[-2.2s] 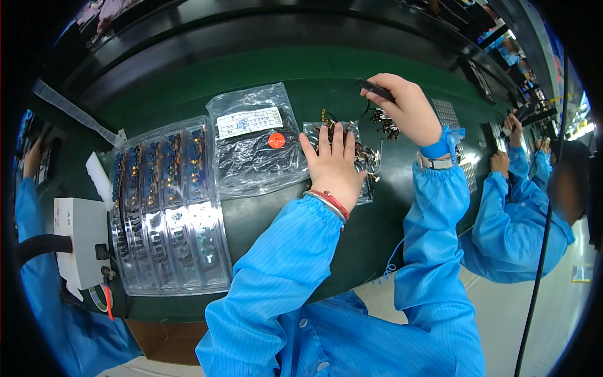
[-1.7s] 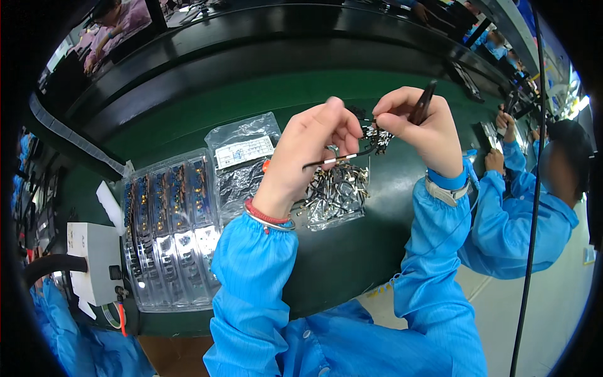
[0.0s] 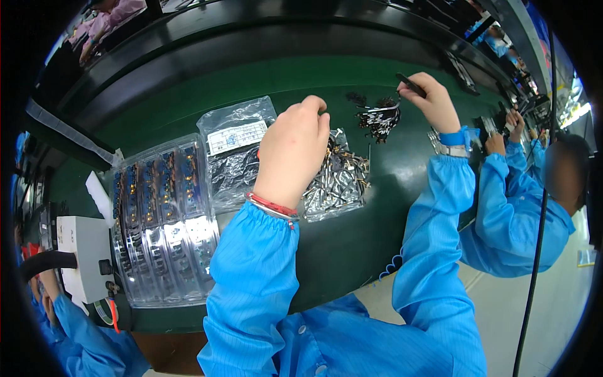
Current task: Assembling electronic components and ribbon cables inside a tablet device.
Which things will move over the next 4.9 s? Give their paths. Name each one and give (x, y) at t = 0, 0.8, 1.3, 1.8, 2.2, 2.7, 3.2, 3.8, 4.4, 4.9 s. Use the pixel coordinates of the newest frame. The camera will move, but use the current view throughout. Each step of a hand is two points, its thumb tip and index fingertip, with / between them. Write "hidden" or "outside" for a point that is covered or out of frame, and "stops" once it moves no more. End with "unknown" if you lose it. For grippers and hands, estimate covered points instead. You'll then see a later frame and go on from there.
black tweezers: (412, 86) (370, 91) (370, 87) (347, 115) (347, 135) (344, 139) (354, 131) (374, 102) (399, 91) (350, 118)
thin black ribbon cable: hidden hidden hidden hidden hidden hidden (339, 137) (347, 115) hidden hidden
left hand: (324, 112)/(320, 106) (319, 126)/(308, 121) (319, 131)/(308, 128) (336, 177)/(331, 156) (351, 184)/(343, 157) (352, 182)/(342, 154) (355, 181)/(343, 151) (356, 182)/(342, 154) (362, 187)/(363, 176) (361, 190)/(363, 183)
right hand: (399, 92)/(398, 84) (370, 94)/(370, 88) (369, 91)/(371, 85) (344, 118)/(344, 110) (342, 140)/(340, 129) (342, 144)/(340, 134) (350, 137)/(340, 128) (363, 104)/(359, 93) (392, 92)/(391, 86) (349, 121)/(344, 113)

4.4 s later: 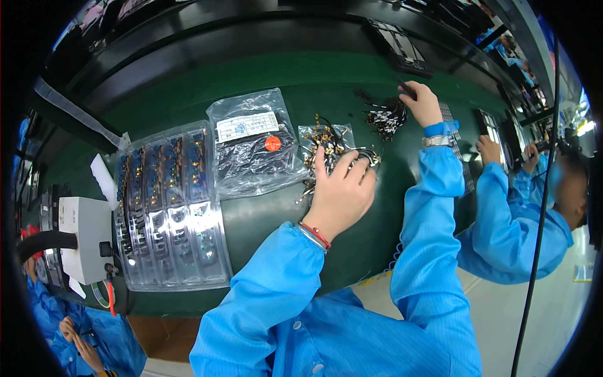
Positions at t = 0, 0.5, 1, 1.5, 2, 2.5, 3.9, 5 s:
black tweezers: (408, 91) (358, 114) (365, 133) (373, 129) (357, 135) (347, 143) (368, 130) (400, 119)
left hand: (366, 183)/(367, 171) (365, 185)/(367, 178) (356, 185)/(359, 176) (350, 183)/(347, 162) (349, 182)/(335, 158) (352, 184)/(337, 157) (368, 176)/(348, 150) (372, 167)/(355, 144)
right hand: (400, 92)/(400, 86) (357, 117)/(353, 109) (363, 135)/(361, 125) (365, 132)/(365, 124) (348, 140)/(350, 132) (345, 147)/(346, 140) (361, 136)/(362, 130) (389, 116)/(384, 109)

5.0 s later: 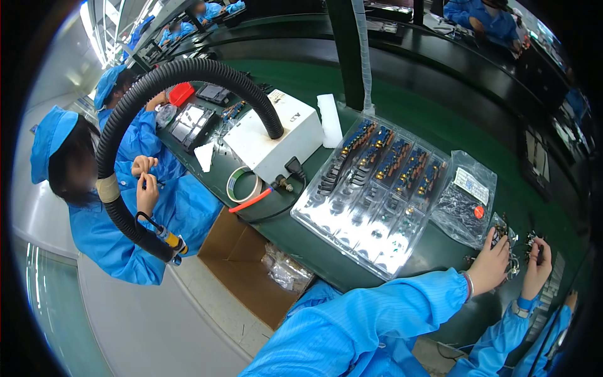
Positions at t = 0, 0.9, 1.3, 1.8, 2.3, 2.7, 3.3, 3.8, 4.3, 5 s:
black tweezers: (540, 254) (515, 274) (512, 276) (481, 286) (548, 239) (522, 226) (527, 228) (504, 253) (516, 258) (524, 212)
thin black ribbon cable: hidden (468, 275) (466, 275) (486, 265) (540, 243) hidden hidden hidden hidden hidden
left hand: (504, 275)/(506, 251) (494, 251)/(493, 258) (490, 257)/(487, 262) (483, 260)/(481, 260) (482, 263)/(482, 264) (481, 261)/(481, 262) (485, 269)/(495, 260) (485, 272)/(494, 254) (487, 276)/(496, 254) (506, 249)/(508, 223)
right hand: (535, 246)/(536, 239) (495, 265)/(497, 259) (491, 265)/(492, 258) (498, 271)/(500, 262) (546, 240)/(548, 232) (519, 228)/(521, 221) (523, 228)/(525, 224) (501, 252)/(503, 250) (510, 251)/(513, 249) (516, 211)/(516, 206)

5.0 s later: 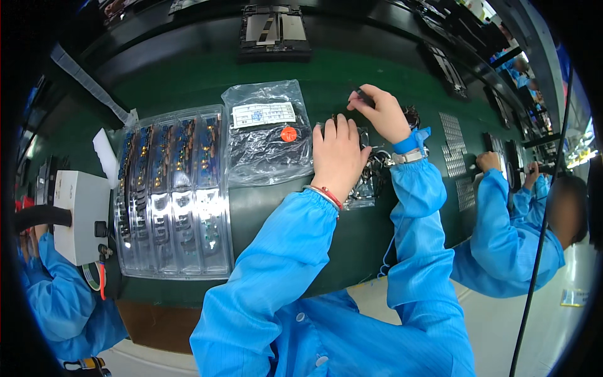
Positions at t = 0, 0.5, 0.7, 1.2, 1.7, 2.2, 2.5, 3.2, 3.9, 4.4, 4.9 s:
black tweezers: (365, 97) (349, 96) (347, 96) (342, 101) (343, 100) (340, 99) (342, 98) (343, 103) (342, 100) (343, 105) (348, 98)
right hand: (351, 101)/(350, 96) (343, 106)/(342, 100) (343, 108)/(343, 104) (341, 113)/(343, 111) (341, 113)/(343, 109) (340, 112)/(342, 108) (340, 111)/(344, 107) (339, 112)/(339, 102) (340, 113)/(341, 107) (339, 115)/(337, 108) (345, 106)/(341, 100)

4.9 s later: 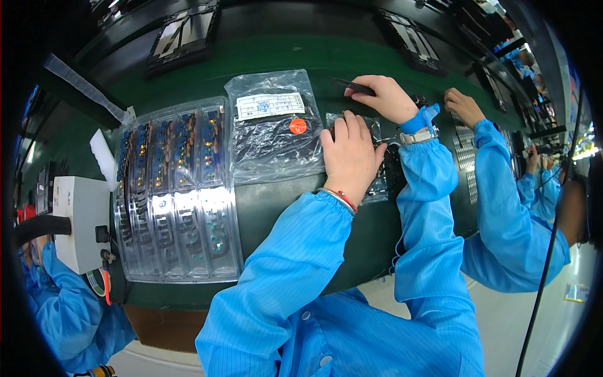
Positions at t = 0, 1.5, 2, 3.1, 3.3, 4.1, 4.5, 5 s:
black tweezers: (356, 88) (437, 85) (389, 57) (443, 225) (437, 256) (368, 289) (335, 191) (321, 171)
open tablet chassis: (412, 42) (412, 42) (390, 28) (323, 240) (351, 295) (322, 250) stops
left hand: (377, 144)/(358, 116) (391, 198)/(397, 164) (380, 191)/(390, 156) (301, 282)/(290, 220) (283, 330)/(251, 279) outside outside unknown
right hand: (353, 96)/(350, 90) (429, 95)/(427, 90) (396, 50)/(397, 53) (464, 198)/(413, 181) (409, 272)/(400, 238) (362, 288)/(347, 294) (326, 186)/(313, 176) (321, 172)/(300, 148)

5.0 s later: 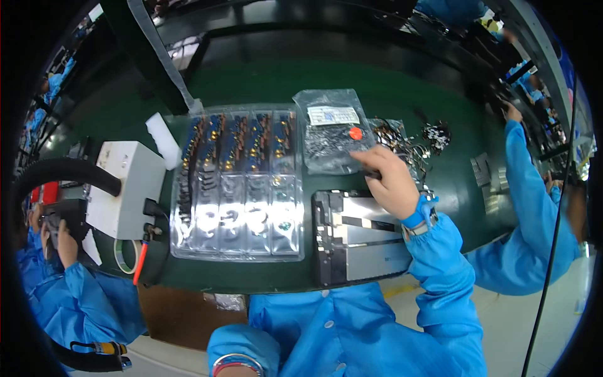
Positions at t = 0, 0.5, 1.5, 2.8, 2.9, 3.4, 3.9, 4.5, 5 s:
black tweezers: (370, 172) (401, 168) (397, 157) (375, 158) (376, 158) (391, 165) (395, 276) (264, 334) (152, 328)
tiny black component: hidden hidden hidden hidden hidden (339, 164) (335, 269) (221, 348) (145, 349)
left hand: outside (398, 357)/outside (357, 210)/(349, 201) (346, 194)/(337, 178) (346, 194)/(338, 178) (340, 183)/(336, 177) (305, 224)/(347, 181) (184, 329)/(184, 296) (142, 352)/(132, 332)
right hand: (370, 173)/(355, 153) (380, 154)/(364, 155) (375, 153)/(369, 144) (356, 163)/(352, 150) (357, 162)/(352, 150) (374, 171)/(368, 158) (366, 283)/(361, 264) (245, 343)/(231, 332) (144, 338)/(141, 335)

